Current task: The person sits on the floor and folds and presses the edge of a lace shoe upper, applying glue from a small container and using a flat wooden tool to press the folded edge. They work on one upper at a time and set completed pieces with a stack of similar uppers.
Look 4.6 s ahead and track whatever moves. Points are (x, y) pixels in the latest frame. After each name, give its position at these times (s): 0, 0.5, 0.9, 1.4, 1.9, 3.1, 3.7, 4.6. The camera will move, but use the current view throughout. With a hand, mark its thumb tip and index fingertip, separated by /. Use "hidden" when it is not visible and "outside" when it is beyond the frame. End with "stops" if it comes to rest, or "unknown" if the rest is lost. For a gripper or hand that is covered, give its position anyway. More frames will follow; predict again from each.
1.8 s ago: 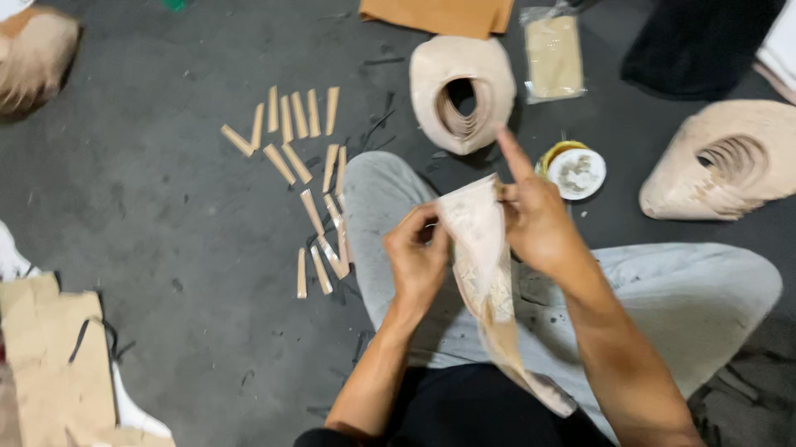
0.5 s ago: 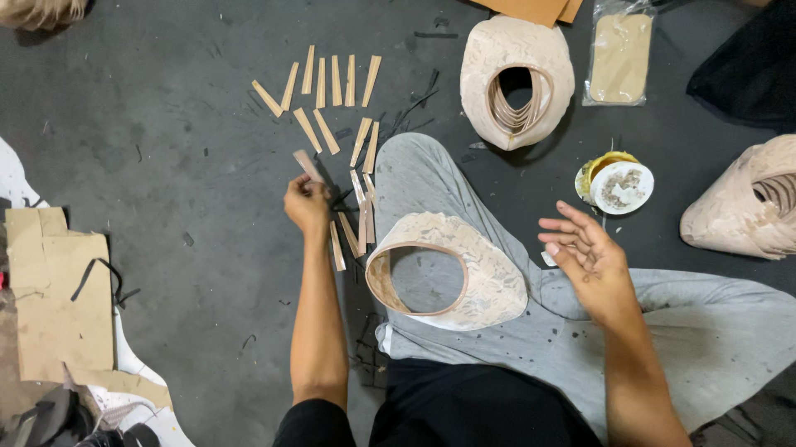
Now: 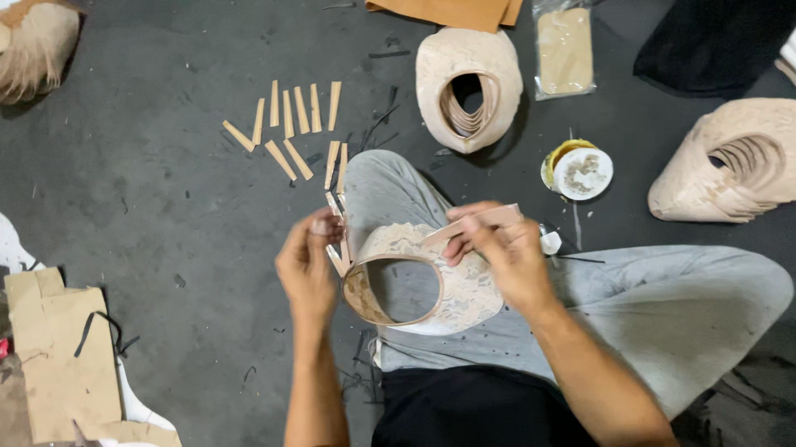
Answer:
beige lace shoe upper: (448, 283) (512, 312) (502, 292) (539, 219) (531, 224) (528, 228) (525, 228) (521, 231)
narrow tan strip: (473, 225) (455, 278) (614, 238) (709, 245) (679, 211) (673, 209) (663, 210) (644, 213)
left hand: (327, 233)/(335, 222) (413, 292)/(431, 292) (481, 279)/(500, 261) (563, 242)/(555, 208) (551, 247)/(543, 217) (553, 249)/(545, 226) (553, 250)/(543, 223) (564, 254)/(549, 223)
right hand: (463, 221)/(448, 215) (451, 293)/(436, 278) (588, 258)/(578, 235) (649, 251)/(653, 229) (630, 229)/(637, 198) (621, 231)/(628, 201) (612, 230)/(621, 199) (599, 232)/(608, 201)

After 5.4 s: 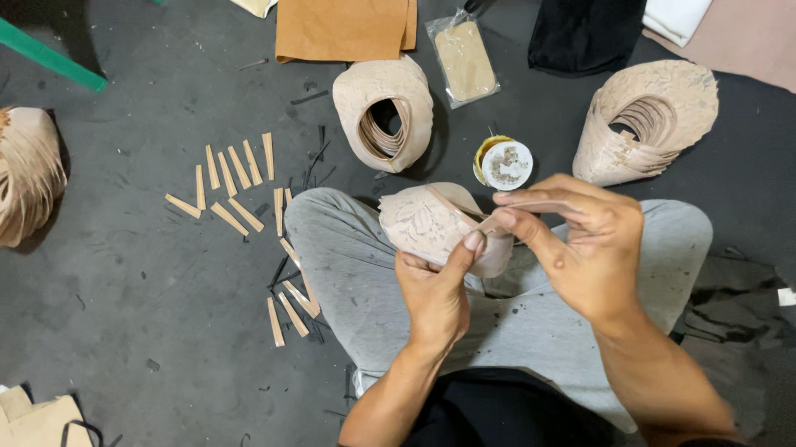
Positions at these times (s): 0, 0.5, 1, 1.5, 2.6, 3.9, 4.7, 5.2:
beige lace shoe upper: (438, 227) (455, 231) (453, 177) (539, 79) (498, 316) (529, 329) (537, 330) (537, 330)
narrow tan strip: (522, 211) (501, 199) (482, 190) hidden (468, 211) (477, 240) (480, 230) (477, 231)
left hand: (474, 239)/(453, 214) (485, 238)/(468, 212) (455, 238)/(448, 202) (424, 241)/(439, 215) (437, 232)/(437, 209) (452, 246)/(455, 254) (463, 245)/(464, 241) (464, 250)/(451, 233)
right hand: (505, 214)/(505, 197) (491, 212)/(481, 201) (552, 196)/(523, 189) (535, 213)/(525, 174) (495, 198)/(478, 160) (504, 270)/(510, 250) (500, 250)/(504, 231) (499, 243)/(502, 226)

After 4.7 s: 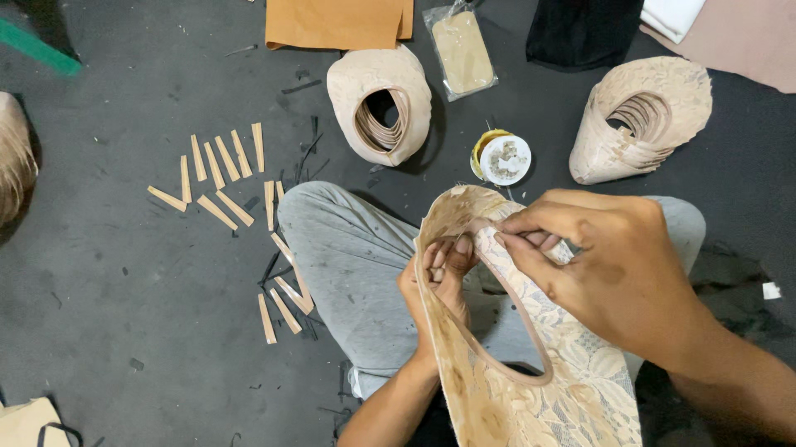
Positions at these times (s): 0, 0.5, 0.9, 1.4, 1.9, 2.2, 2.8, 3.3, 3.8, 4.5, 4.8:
beige lace shoe upper: (541, 329) (542, 329) (548, 329) (547, 330) (546, 329) (543, 331) (542, 335) (516, 337) (521, 336) (481, 259) (479, 198)
narrow tan strip: (483, 227) (480, 228) (482, 234) (483, 227) (484, 224) (488, 222) (496, 218) (493, 224) (492, 223) hidden hidden
left hand: (464, 242)/(464, 237) (465, 247)/(452, 229) (466, 239)/(467, 247) (463, 243)/(463, 237) (471, 238)/(459, 224) (465, 243)/(457, 227) (480, 237)/(476, 227) (474, 244)/(470, 239) (474, 246)/(471, 244) (455, 230)/(443, 207) (437, 217)/(454, 212)
right hand: (507, 248)/(510, 228) (505, 241)/(509, 224) (506, 262)/(507, 240) (511, 244)/(514, 227) (505, 233)/(511, 214) (500, 241)/(505, 224) (497, 227)/(484, 145) (503, 212)/(477, 149) (489, 223)/(465, 154) (524, 202)/(534, 122) (502, 248)/(538, 142)

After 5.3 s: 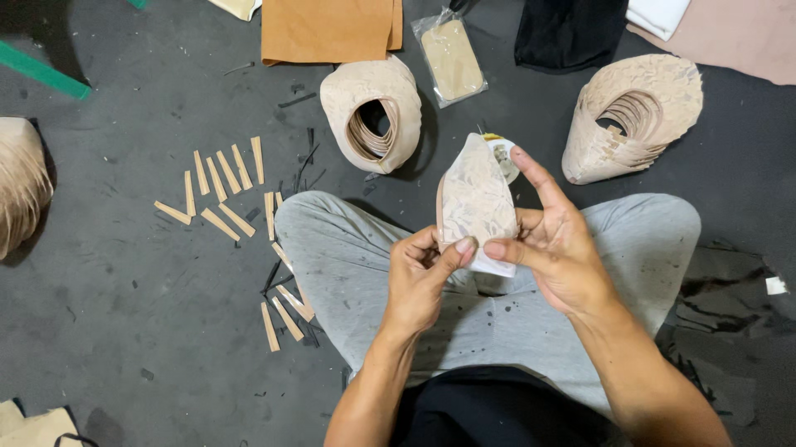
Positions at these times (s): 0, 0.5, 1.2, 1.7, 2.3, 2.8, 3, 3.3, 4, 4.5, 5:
beige lace shoe upper: (476, 207) (482, 204) (499, 207) outside (645, 102) stops
beige lace shoe upper: (371, 103) (371, 103) (371, 103) (371, 103) (371, 103) (369, 93) (379, 89) (407, 42) (372, 184) (307, 244) (309, 244)
left hand: (467, 244)/(470, 241) (471, 247)/(471, 253) (486, 242)/(489, 249) (448, 236)/(455, 218) (329, 171)/(317, 155) (355, 156)/(345, 140) (390, 160)/(378, 132) (410, 158)/(398, 114) (300, 271)/(299, 257) (269, 244)/(266, 240) (238, 220)/(230, 225)
right hand: (490, 249)/(514, 151) (493, 252)/(512, 163) (528, 246)/(518, 229) (723, 51)/(739, 39) (483, 138)/(477, 123) (373, 142)/(379, 122) (386, 128)/(394, 109) (407, 85)/(413, 74) (400, 219)/(402, 178) (356, 336)/(337, 311) (362, 320)/(344, 297)

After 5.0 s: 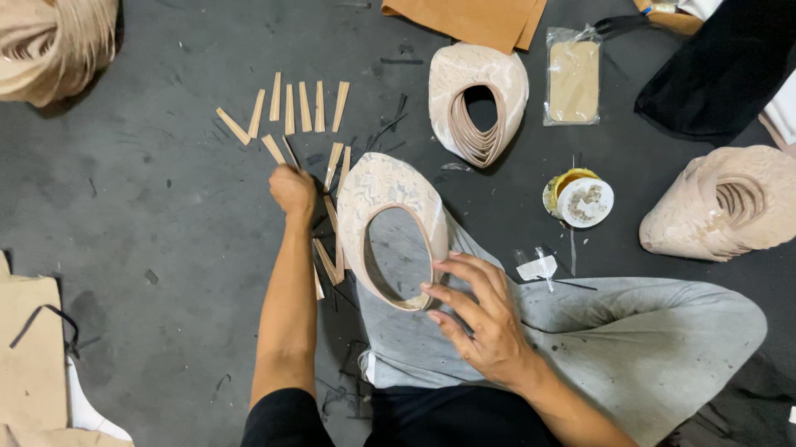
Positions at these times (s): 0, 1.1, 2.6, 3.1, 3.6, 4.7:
beige lace shoe upper: (391, 217) (429, 205) (513, 240) (532, 236) (535, 242) (525, 241)
narrow tan strip: (291, 154) hidden (743, 284) (781, 310) (739, 247) (663, 217)
left hand: (302, 160)/(292, 163) (408, 299)/(425, 287) (543, 258)/(545, 236) (564, 254)/(567, 236) (563, 257)/(569, 239) (565, 269)/(560, 244)
right hand: (431, 316)/(427, 289) (499, 295)/(484, 286) (715, 295)/(717, 282) (732, 299)/(741, 289) (697, 266)/(711, 243) (640, 245)/(657, 218)

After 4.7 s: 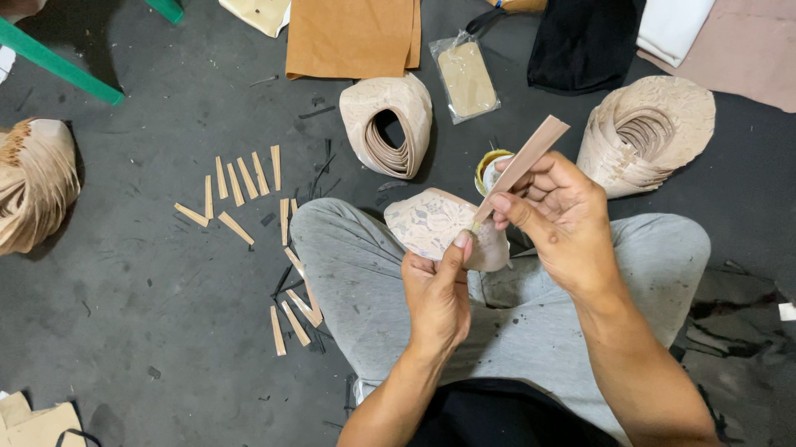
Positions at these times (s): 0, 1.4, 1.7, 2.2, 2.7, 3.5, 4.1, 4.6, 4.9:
beige lace shoe upper: (442, 227) (439, 231) (439, 235) (434, 236) (428, 234) (436, 237) (434, 226) (428, 230) (426, 195)
narrow tan strip: (520, 169) (511, 179) (507, 187) (504, 189) (508, 195) (499, 194) (468, 192) (471, 229) (450, 183)
left hand: (459, 240)/(452, 220) (464, 242)/(456, 224) (471, 244)/(459, 225) (465, 244)/(451, 226) (463, 241)/(448, 227) (466, 260)/(449, 231) (456, 236)/(440, 216) (463, 240)/(452, 224) (444, 233)/(433, 213)
right hand: (496, 198)/(502, 172) (491, 207)/(495, 178) (490, 214)/(493, 184) (485, 217)/(487, 187) (485, 224)/(487, 196) (487, 214)/(487, 199) (495, 179)/(502, 147) (479, 231)/(506, 149) (545, 188)/(580, 153)

